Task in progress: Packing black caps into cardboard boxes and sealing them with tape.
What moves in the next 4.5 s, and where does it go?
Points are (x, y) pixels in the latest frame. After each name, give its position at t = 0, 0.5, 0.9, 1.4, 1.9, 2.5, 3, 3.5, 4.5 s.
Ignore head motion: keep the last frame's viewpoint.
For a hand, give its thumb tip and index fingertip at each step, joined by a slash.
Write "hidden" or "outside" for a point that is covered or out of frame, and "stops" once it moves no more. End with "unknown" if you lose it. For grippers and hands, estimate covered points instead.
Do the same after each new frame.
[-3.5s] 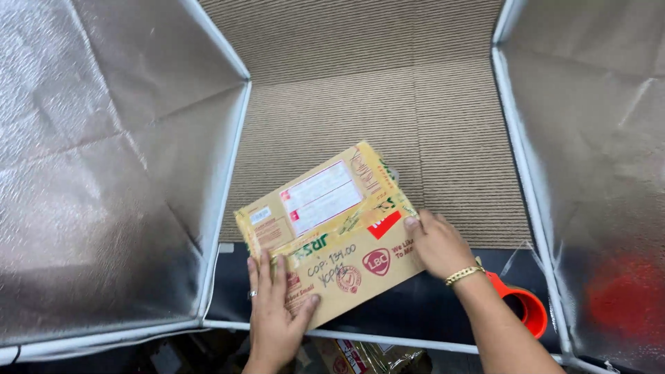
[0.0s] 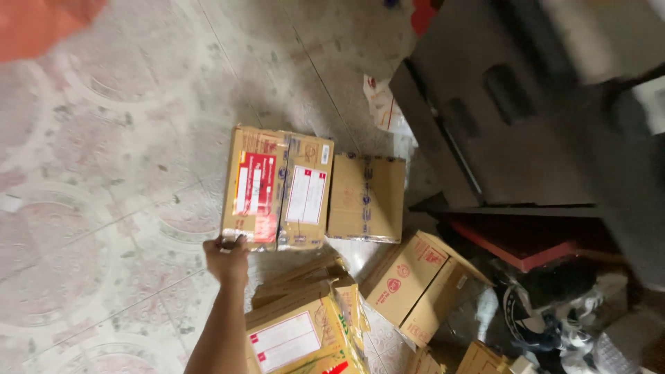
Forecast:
cardboard box with red MIN label: (279, 189) (420, 304) outside hidden hidden outside hidden outside outside

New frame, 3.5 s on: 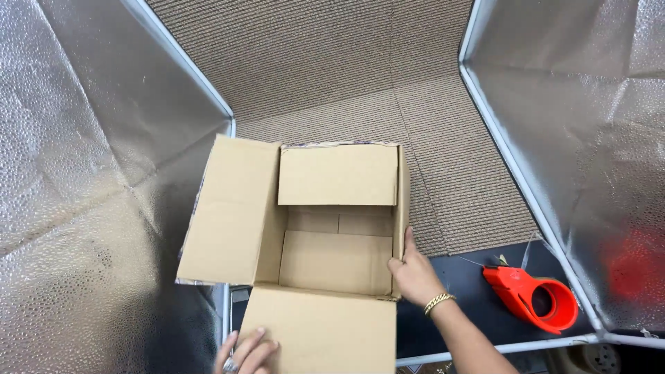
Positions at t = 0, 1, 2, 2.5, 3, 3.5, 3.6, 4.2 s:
cardboard box with red MIN label: (330, 234) (353, 229) (341, 228) (340, 227) (341, 227) (341, 224) (341, 225) (335, 219)
left hand: (261, 355)/(272, 351) (284, 256)/(264, 232) (269, 248)/(256, 228) (268, 244)/(253, 227) (268, 245)/(252, 229) (266, 245)/(256, 230) (268, 243)/(258, 229) (380, 273)/(357, 278)
right hand: (394, 264)/(411, 227) (437, 187)/(436, 183) (426, 242)/(422, 221) (428, 239)/(426, 216) (423, 237)/(426, 215) (420, 238)/(421, 215) (417, 240)/(419, 216) (424, 230)/(428, 210)

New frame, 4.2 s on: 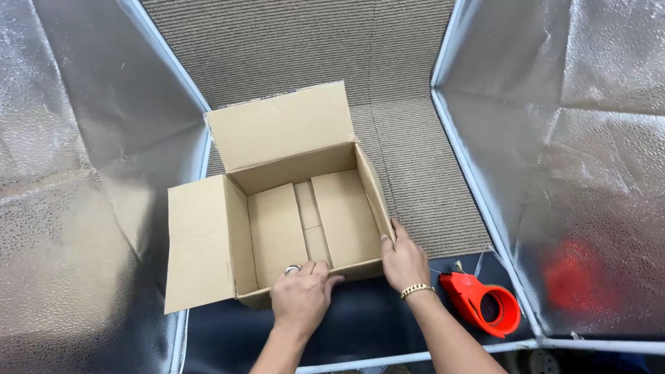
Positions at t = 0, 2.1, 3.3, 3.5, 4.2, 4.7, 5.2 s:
cardboard box with red MIN label: (303, 220) (316, 232) (307, 233) (310, 226) (330, 232) (327, 235) (328, 243)
black cap with white lettering: hidden outside (337, 251) stops
left hand: (343, 276)/(320, 279) (335, 296)/(309, 287) (307, 305)/(273, 311) (299, 297)/(274, 306) (315, 292)/(295, 296) (209, 311)/(166, 323) (239, 313)/(283, 294)
right hand: (387, 236)/(394, 218) outside (292, 177)/(255, 139) (360, 250)/(357, 216) (387, 280)/(414, 244) (441, 240)/(466, 227) (433, 285)/(395, 249)

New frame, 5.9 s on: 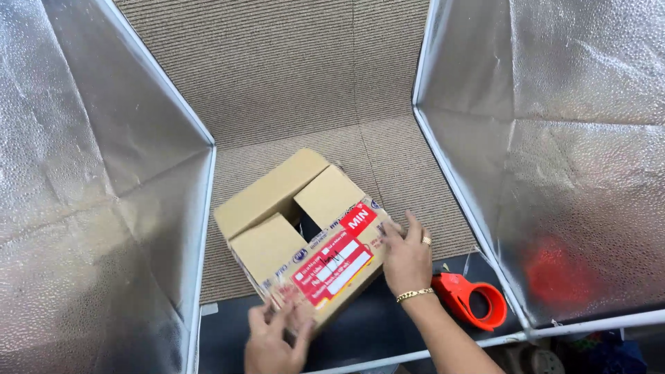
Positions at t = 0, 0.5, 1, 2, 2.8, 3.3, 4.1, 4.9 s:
cardboard box with red MIN label: (310, 244) (314, 258) (324, 258) (319, 256) (321, 255) (319, 253) (324, 250) (328, 252)
left hand: (311, 324)/(294, 297) (208, 305)/(184, 324) (325, 333)/(328, 285) (311, 253)/(283, 220) (334, 248)/(305, 214) (328, 228)/(299, 203) (314, 189)/(296, 183) (317, 192)/(302, 182)
right hand: (381, 243)/(385, 227) (329, 269)/(349, 221) (332, 274)/(350, 225) (332, 305)/(354, 243) (334, 305)/(355, 244) (335, 305)/(358, 245) (336, 302)/(355, 241) (460, 316)/(478, 308)

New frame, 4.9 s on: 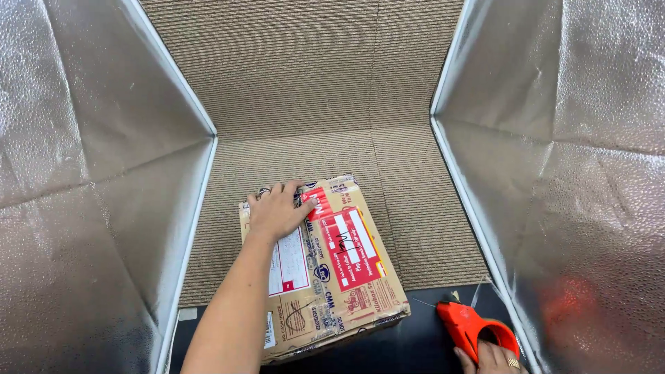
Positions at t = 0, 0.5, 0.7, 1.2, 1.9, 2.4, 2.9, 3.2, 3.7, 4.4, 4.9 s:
cardboard box with red MIN label: (320, 268) (329, 277) (328, 278) (339, 291) stops
orange tape dispenser: (478, 332) (381, 333) (347, 320) (382, 348) (354, 332) (352, 337) (355, 333) (356, 328) (346, 318) (350, 300) (348, 301)
left hand: (315, 200)/(300, 186) (316, 205)/(298, 194) (312, 209)/(296, 197) (316, 225)/(302, 203) (311, 221)/(292, 205) (337, 283)/(326, 304) (342, 275)/(339, 274) (341, 269)/(334, 279) (327, 274)/(328, 273) (294, 201)/(295, 203) (296, 193)/(301, 192)
right hand: (458, 352)/(478, 345) (374, 350)/(365, 342) (356, 334)/(347, 314) (386, 357)/(364, 341) (359, 350)/(351, 318) (356, 358)/(344, 329) (360, 352)/(348, 326) (362, 347)/(349, 327) (348, 334)/(344, 321) (343, 311)/(346, 306) (345, 309)/(347, 306)

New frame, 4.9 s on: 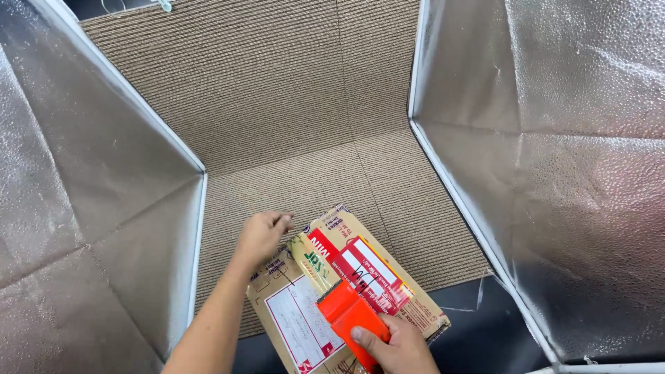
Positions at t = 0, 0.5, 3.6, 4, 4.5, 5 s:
cardboard box with red MIN label: (343, 299) (344, 304) (340, 276) (330, 249) (331, 213) (331, 216)
orange tape dispenser: (353, 321) (347, 319) hidden outside (379, 314) (412, 321)
left hand: (289, 219)/(294, 216) (309, 266)/(306, 237) (363, 368)/(376, 321) (348, 324)/(358, 281) (359, 276)/(351, 245) (369, 263)/(358, 233)
right hand: (353, 329)/(355, 323) (344, 313)/(364, 332) unknown

